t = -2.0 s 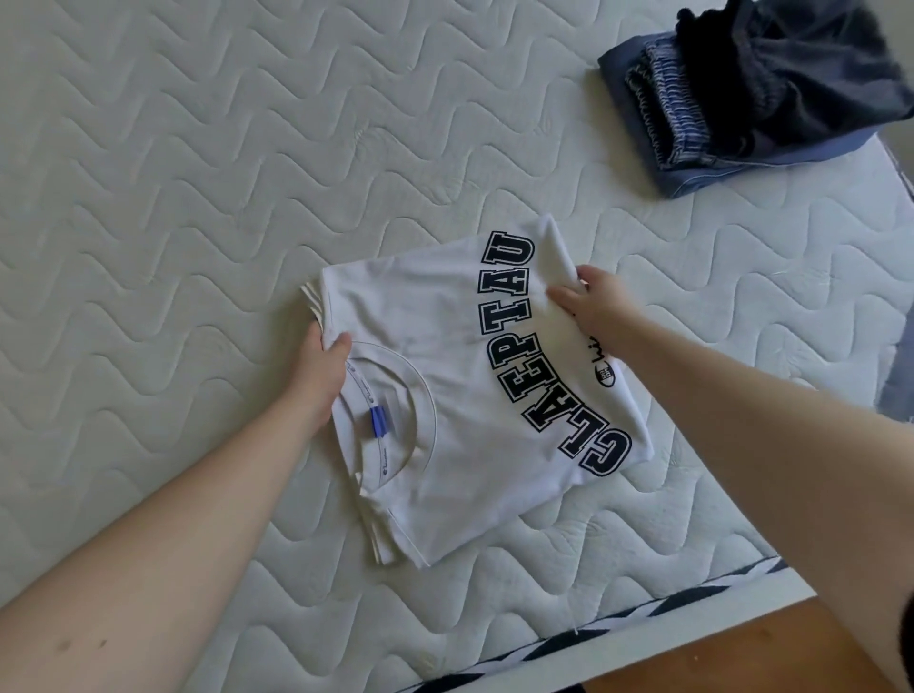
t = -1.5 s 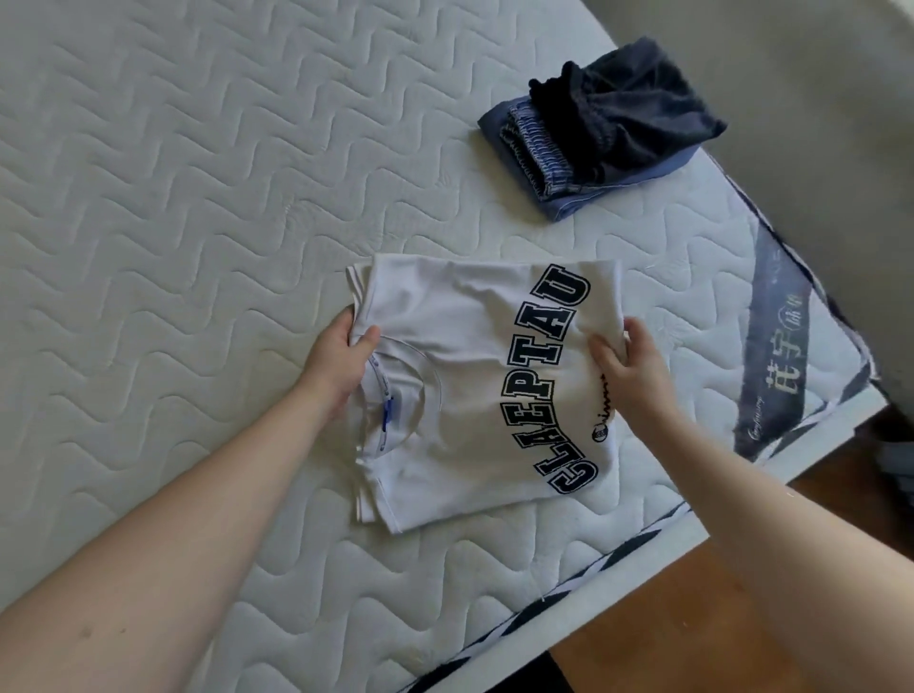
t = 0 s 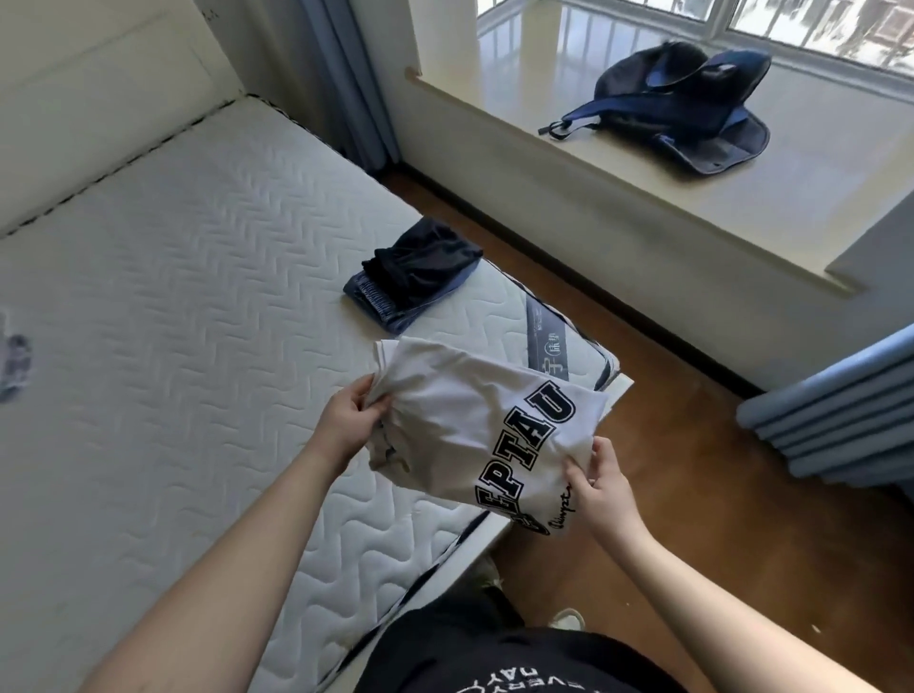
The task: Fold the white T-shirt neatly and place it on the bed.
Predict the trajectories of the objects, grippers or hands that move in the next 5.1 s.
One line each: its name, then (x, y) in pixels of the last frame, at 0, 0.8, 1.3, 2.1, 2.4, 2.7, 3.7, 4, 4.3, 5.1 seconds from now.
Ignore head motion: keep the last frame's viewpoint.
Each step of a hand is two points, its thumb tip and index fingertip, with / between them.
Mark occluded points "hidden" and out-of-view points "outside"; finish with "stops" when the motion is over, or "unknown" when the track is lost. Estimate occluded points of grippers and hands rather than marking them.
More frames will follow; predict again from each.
white lettered T-shirt: (483, 429) (461, 361) (490, 371) (504, 369) (500, 369) (500, 370) (504, 370) (505, 372) (503, 376) (516, 356)
left hand: (392, 399)/(396, 377) (412, 314)/(422, 304) (479, 308)/(475, 304) (506, 279)/(510, 276) (512, 295)/(516, 292) (510, 287)/(510, 288) (515, 283)/(508, 285) (518, 281)/(507, 276) (479, 285)/(482, 285) (414, 373)/(417, 384)
right hand: (566, 461)/(573, 450) (509, 396)/(507, 380) (550, 367)/(552, 353) (588, 347)/(591, 342) (583, 354)/(582, 347) (585, 354)/(588, 352) (595, 350)/(598, 348) (595, 349)/(599, 348) (582, 342)/(584, 339) (446, 353)/(437, 348)

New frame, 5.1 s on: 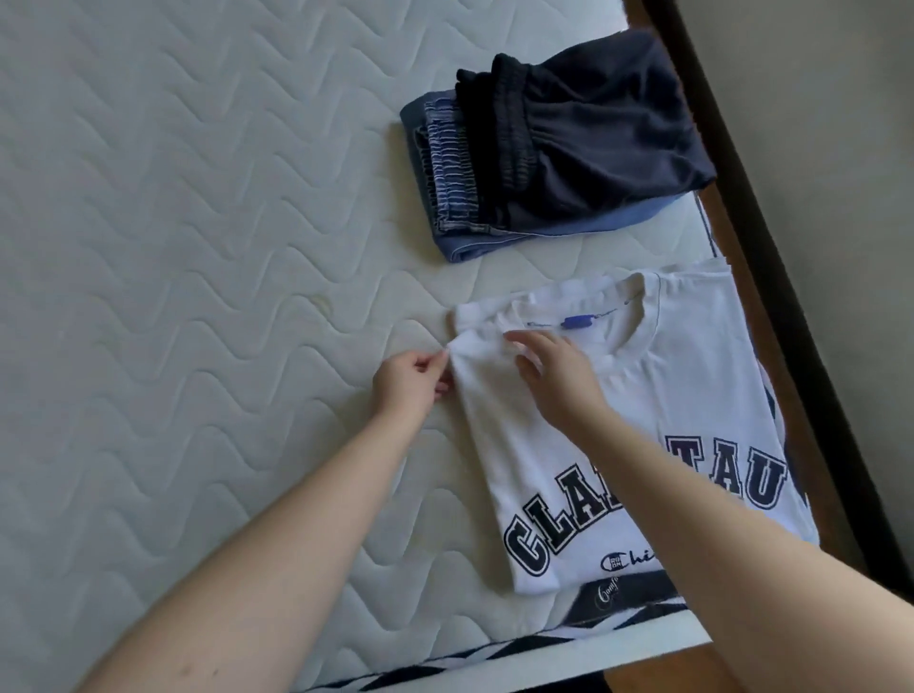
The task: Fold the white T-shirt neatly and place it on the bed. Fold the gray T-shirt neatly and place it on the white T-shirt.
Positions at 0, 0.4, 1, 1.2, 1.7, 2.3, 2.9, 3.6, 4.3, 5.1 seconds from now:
white lettered T-shirt: (636, 417) (616, 427) (616, 424) (617, 423) (628, 426) (609, 416) (612, 416) (646, 465) stops
left hand: (444, 352)/(441, 368) (459, 346)/(466, 348) (474, 339)/(474, 330) (469, 340)/(462, 333) (475, 334)/(459, 306) (555, 562)/(560, 503) (522, 566)/(513, 570) (476, 629)/(465, 588) outside unknown
right hand: (520, 358)/(508, 335) (481, 333)/(485, 319) (492, 307)/(495, 293) (508, 319)/(511, 289) (574, 351)/(597, 308) (698, 482)/(726, 440) (795, 517)/(804, 533) (772, 617)/(773, 582) unknown

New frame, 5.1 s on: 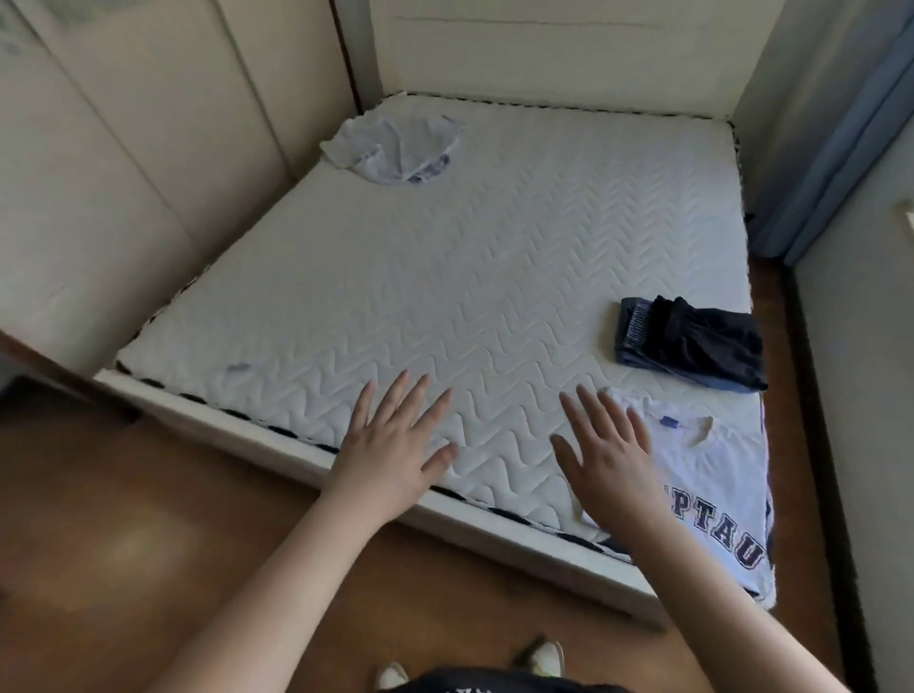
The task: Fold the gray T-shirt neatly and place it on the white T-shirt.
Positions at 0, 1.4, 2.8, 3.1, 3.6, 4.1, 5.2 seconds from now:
left hand: (454, 443)/(442, 395) outside outside outside outside outside/(15, 160) (118, 144)/(149, 144)
right hand: (555, 433)/(565, 402) outside/(12, 424) outside outside outside outside/(33, 175) (108, 181)/(132, 187)

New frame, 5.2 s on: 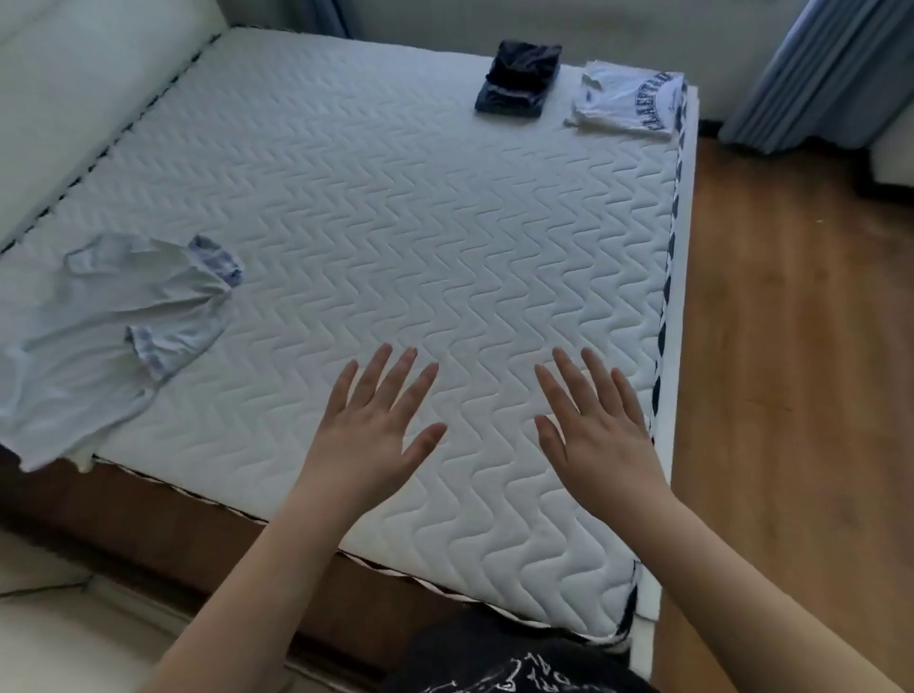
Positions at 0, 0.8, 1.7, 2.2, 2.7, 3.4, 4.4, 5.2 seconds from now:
gray T-shirt with plaid collar: (111, 336) (111, 336) (111, 336) (111, 336) (111, 336) (111, 336) (115, 301) (20, 263)
left hand: (440, 419)/(431, 359) (288, 421)/(276, 371) outside outside (40, 281)/(49, 256) (183, 277)/(189, 256) (102, 226)/(91, 216) outside
right hand: (543, 414)/(545, 369) (366, 389)/(370, 339) (63, 301)/(81, 268) (21, 288)/(47, 268) (63, 255)/(81, 233) (191, 286)/(205, 266) (190, 269)/(187, 268) (108, 239)/(85, 228)

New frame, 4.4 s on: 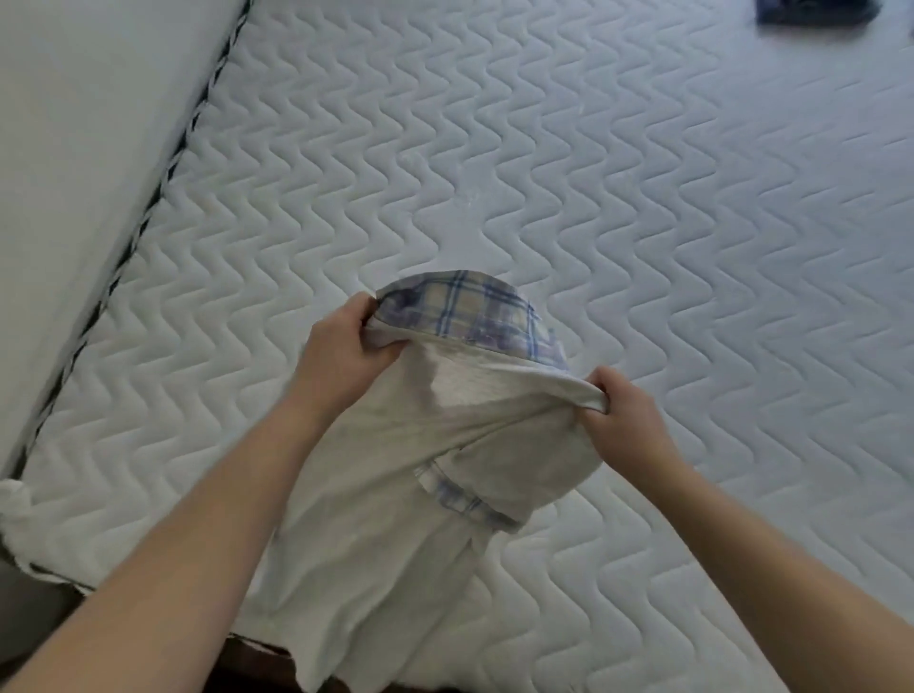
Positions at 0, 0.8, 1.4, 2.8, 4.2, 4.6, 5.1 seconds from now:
gray T-shirt with plaid collar: (421, 464) outside hidden hidden hidden hidden hidden
right hand: (586, 406)/(587, 407) outside unknown

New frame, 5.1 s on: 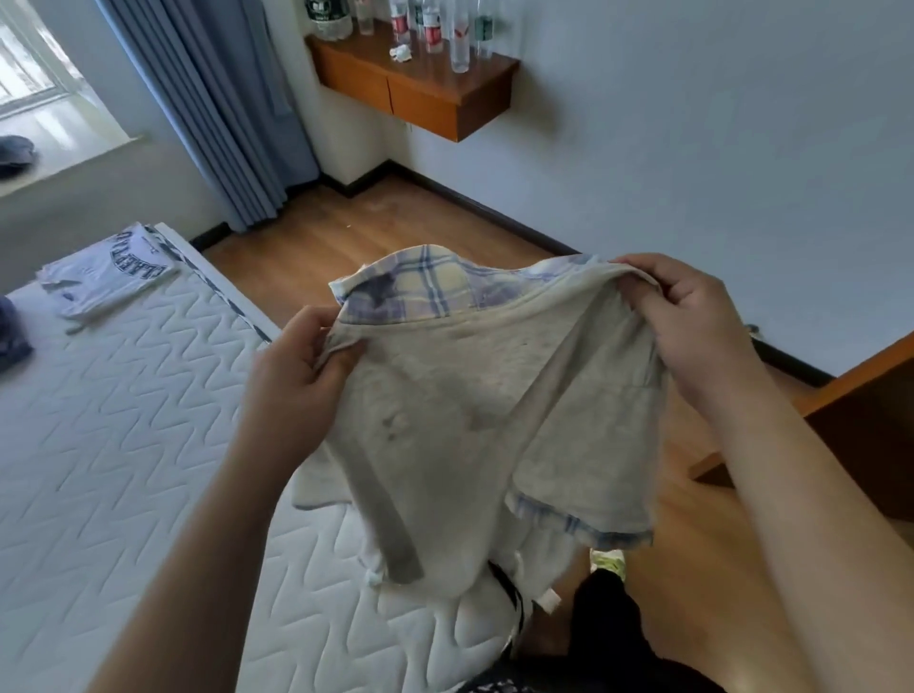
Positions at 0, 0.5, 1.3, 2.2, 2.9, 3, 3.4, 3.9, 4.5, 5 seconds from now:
gray T-shirt with plaid collar: (478, 421) (598, 268) (492, 234) (273, 155) (134, 197) (110, 203) (25, 253) (28, 370) (96, 429) (96, 429)
left hand: (357, 340)/(362, 322) (529, 207)/(539, 195) (420, 200)/(430, 181) (206, 161)/(201, 159) (46, 218)/(26, 240) (9, 224)/outside outside outside (20, 504)/outside (208, 414)/(186, 431)
right hand: (617, 270)/(600, 266) (675, 166)/(662, 160) (526, 137)/(517, 132) (264, 99)/(255, 99) (55, 149)/(38, 141) (30, 157)/(12, 150) outside outside outside (190, 392)/(180, 414)

